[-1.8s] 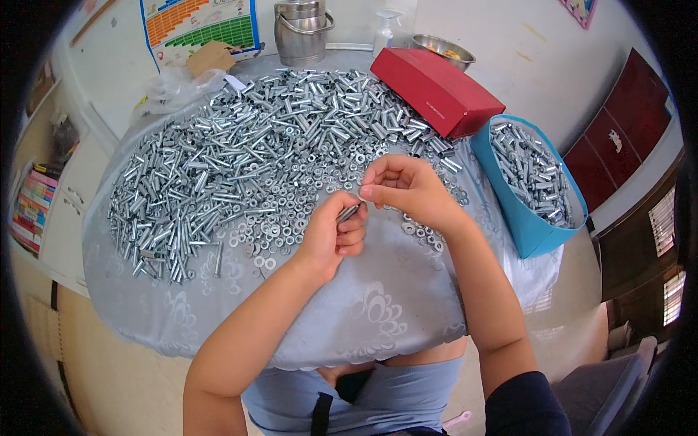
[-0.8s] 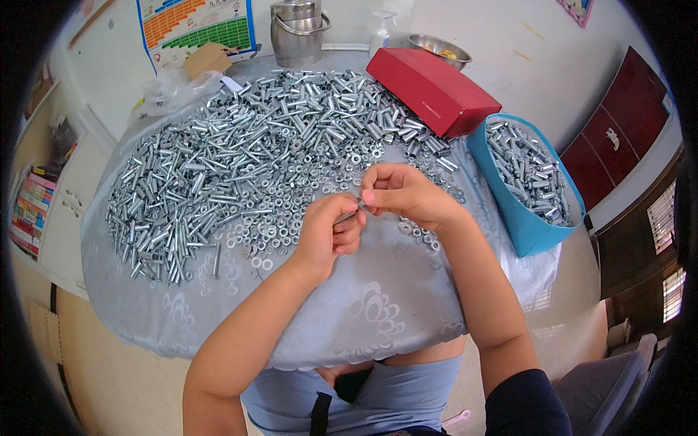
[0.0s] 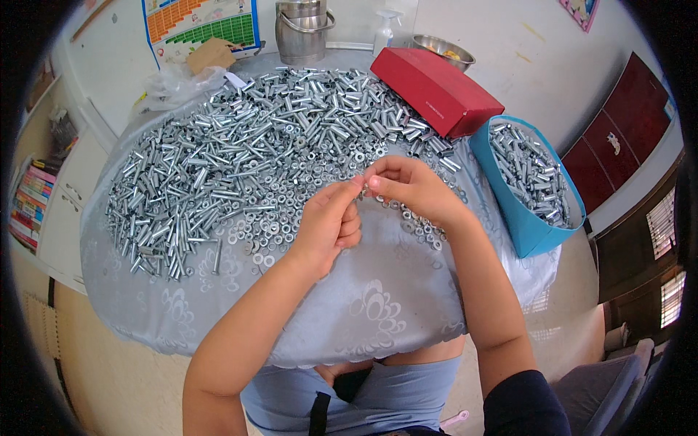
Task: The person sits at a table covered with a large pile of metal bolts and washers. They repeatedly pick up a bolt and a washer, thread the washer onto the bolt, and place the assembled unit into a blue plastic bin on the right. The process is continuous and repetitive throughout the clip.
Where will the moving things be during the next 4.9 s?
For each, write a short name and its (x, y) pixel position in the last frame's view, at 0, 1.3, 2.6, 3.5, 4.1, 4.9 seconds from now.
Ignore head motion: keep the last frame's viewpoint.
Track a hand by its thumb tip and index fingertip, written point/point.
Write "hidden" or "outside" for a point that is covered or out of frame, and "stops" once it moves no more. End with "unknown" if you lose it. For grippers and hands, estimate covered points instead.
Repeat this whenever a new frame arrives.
steel bolt with sleeve: (358, 192) (358, 196) (348, 205) (343, 203) (343, 203) (341, 196)
small steel nut: hidden hidden hidden hidden (366, 172) (353, 186)
left hand: (354, 179)/(357, 198) (352, 185)/(359, 201) (352, 183)/(360, 199) (347, 186)/(357, 200) (346, 188)/(357, 202) (343, 186)/(342, 191)
right hand: (370, 183)/(367, 180) (378, 197)/(380, 191) (364, 194)/(363, 189) (373, 198)/(372, 186) (370, 179)/(371, 171) (360, 193)/(359, 185)

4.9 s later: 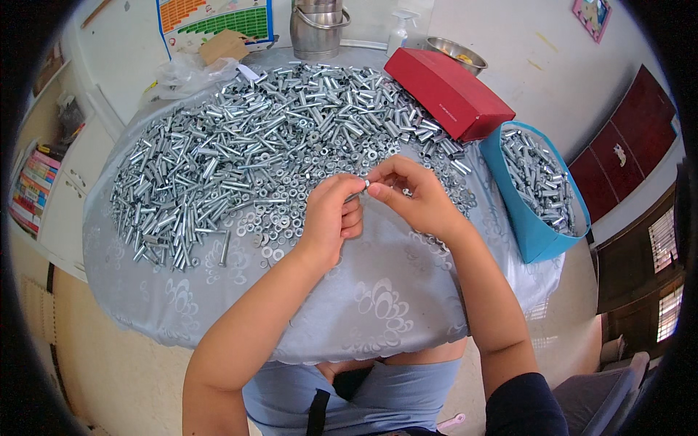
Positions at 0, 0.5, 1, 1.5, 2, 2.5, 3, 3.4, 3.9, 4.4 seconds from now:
steel bolt with sleeve: (356, 193) (363, 194) (366, 198) (367, 197) (368, 200) (366, 203) (369, 204) (369, 201) (369, 201) (361, 199)
small steel nut: (368, 183) (373, 193) (374, 198) (378, 195) (378, 200) (374, 203) (379, 202) (379, 201) (378, 200) hidden
left hand: (358, 182)/(357, 188) (358, 165)/(359, 186) (362, 170)/(367, 188) (363, 171)/(367, 190) (364, 174)/(363, 191) (365, 174)/(364, 193) (367, 177)/(371, 194) (368, 176)/(366, 194) (369, 175)/(368, 194) (357, 171)/(361, 192)
right hand: (374, 191)/(373, 182) (376, 183)/(380, 204) (378, 196)/(389, 202) (374, 198)/(386, 211) (375, 190)/(383, 210) (374, 203)/(383, 214) (375, 207)/(377, 210) (372, 212)/(385, 224) (370, 202)/(379, 218) (364, 197)/(378, 221)

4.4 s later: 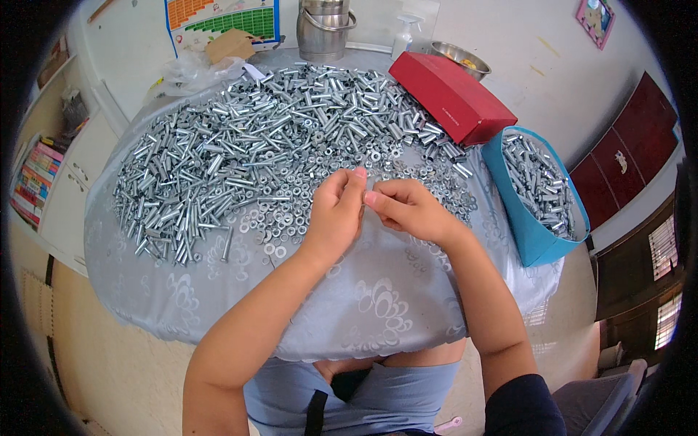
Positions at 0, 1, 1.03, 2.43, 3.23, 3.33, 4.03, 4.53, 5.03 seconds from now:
steel bolt: hidden hidden hidden hidden (294, 149) (308, 161) (345, 163) (357, 167) (367, 175)
steel sleeve tube: hidden hidden hidden hidden (426, 147) (403, 154) (373, 175) (386, 169) (398, 161)
left hand: (361, 170)/(364, 191) (356, 169)/(367, 179) (355, 168)/(365, 178) (282, 198)/(281, 193) (300, 154)/(300, 145) (305, 143)/(309, 132) (328, 148)/(332, 144) (343, 160)/(343, 159) (358, 179)/(355, 179)
right hand: (368, 196)/(380, 221) (518, 133)/(500, 133) (511, 132)/(495, 133) (461, 163)/(459, 160) (433, 146)/(433, 141) (412, 152)/(410, 147) (377, 183)/(377, 174) (382, 173)/(383, 161) (391, 163)/(397, 148)

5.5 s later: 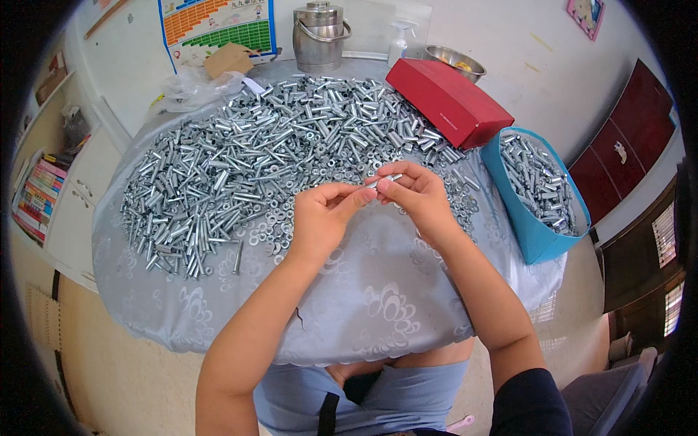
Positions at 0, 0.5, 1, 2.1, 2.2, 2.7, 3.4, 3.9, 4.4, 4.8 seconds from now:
steel bolt: (376, 184) (371, 203) (349, 188) (366, 197) (367, 197) (367, 195) (354, 189) (367, 196) stops
steel sleeve tube: (383, 181) (372, 202) (349, 188) (367, 196) (368, 196) (368, 195) (356, 188) (367, 196) stops
small steel washer: hidden hidden hidden (381, 188) (380, 182) (375, 190) (362, 185) (373, 192) stops
left hand: (369, 193)/(366, 191) (360, 173)/(382, 209) (337, 168)/(337, 210) (359, 178)/(350, 213) (359, 179)/(349, 213) (360, 176)/(351, 211) (347, 169)/(342, 208) (360, 180)/(351, 213) (358, 177)/(349, 210) (357, 174)/(348, 210)
right hand: (384, 183)/(378, 172) (385, 180)/(382, 173) (401, 187)/(400, 176) (387, 187)/(381, 182) (386, 184)/(382, 178) (382, 188)/(378, 187) (409, 210)/(405, 200) (391, 191)/(386, 187) stops

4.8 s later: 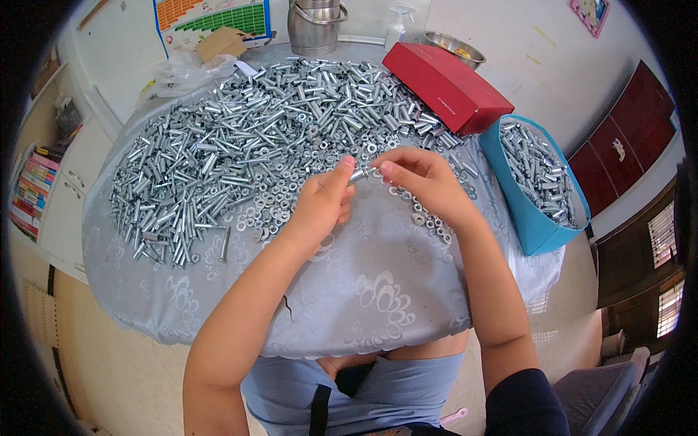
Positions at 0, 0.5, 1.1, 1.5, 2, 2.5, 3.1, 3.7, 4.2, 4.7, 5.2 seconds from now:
steel bolt: (358, 174) (355, 173) (353, 173) (360, 182) (363, 184) (368, 188) (364, 185) (355, 193) (352, 194) (351, 195) (351, 203)
steel sleeve tube: (358, 174) (355, 173) (353, 173) (360, 182) (363, 184) (368, 188) (364, 185) (355, 193) (352, 194) (351, 195) (351, 203)
small steel washer: (364, 171) (362, 170) (361, 169) (366, 175) (371, 181) (372, 182) (373, 184) (366, 194) hidden hidden hidden
small steel nut: hidden hidden (372, 163) (372, 179) (375, 180) (380, 186) (376, 182) (371, 194) hidden hidden hidden
left hand: (349, 156)/(339, 194) (347, 156)/(337, 194) (343, 155)/(336, 193) (349, 163)/(346, 204) (356, 165)/(349, 207) (360, 168)/(352, 209) (353, 163)/(347, 205) (344, 168)/(340, 209) (344, 170)/(337, 212) (342, 171)/(333, 211) (340, 176)/(330, 211)
right hand: (382, 172)/(379, 168) (392, 173)/(385, 163) (377, 167)/(372, 155) (374, 179)/(373, 181) (379, 179)/(378, 192) (376, 194)/(378, 190) (374, 187)/(375, 183) (369, 195)/(370, 199) (366, 195)/(368, 206) (360, 203)/(369, 216) (359, 205)/(379, 234)

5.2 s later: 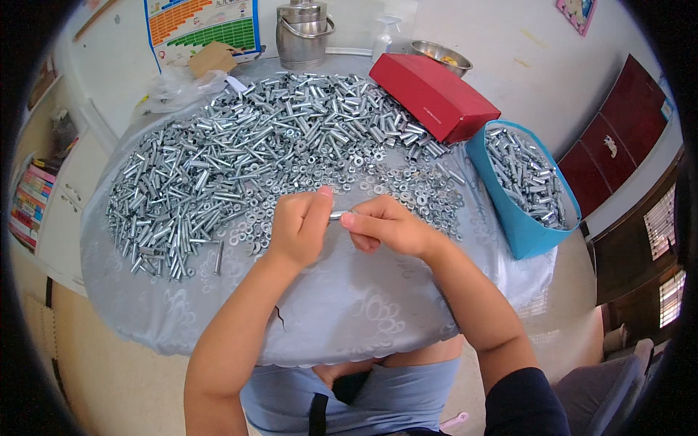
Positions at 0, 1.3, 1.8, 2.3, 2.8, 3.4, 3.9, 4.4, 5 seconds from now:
steel bolt: hidden hidden hidden hidden (307, 160) (347, 196) (344, 195) (335, 184) (343, 185)
steel sleeve tube: hidden hidden hidden hidden (386, 156) (352, 189) (368, 172) (361, 170) (348, 181)
left hand: (325, 190)/(317, 224) (316, 137)/(325, 134) (322, 147)/(330, 149) (320, 150)/(320, 152) (315, 165)/(304, 149) (332, 193)/(329, 186) (330, 191)/(329, 189) (316, 182)/(314, 181) (333, 193)/(333, 192)
right hand: (343, 218)/(365, 245) (454, 184)/(452, 173) (445, 181)/(443, 174) (444, 180)/(441, 173) (392, 172)/(387, 152) (363, 188)/(354, 174) (378, 166)/(360, 160) (373, 169)/(364, 162) (355, 183)/(348, 174)

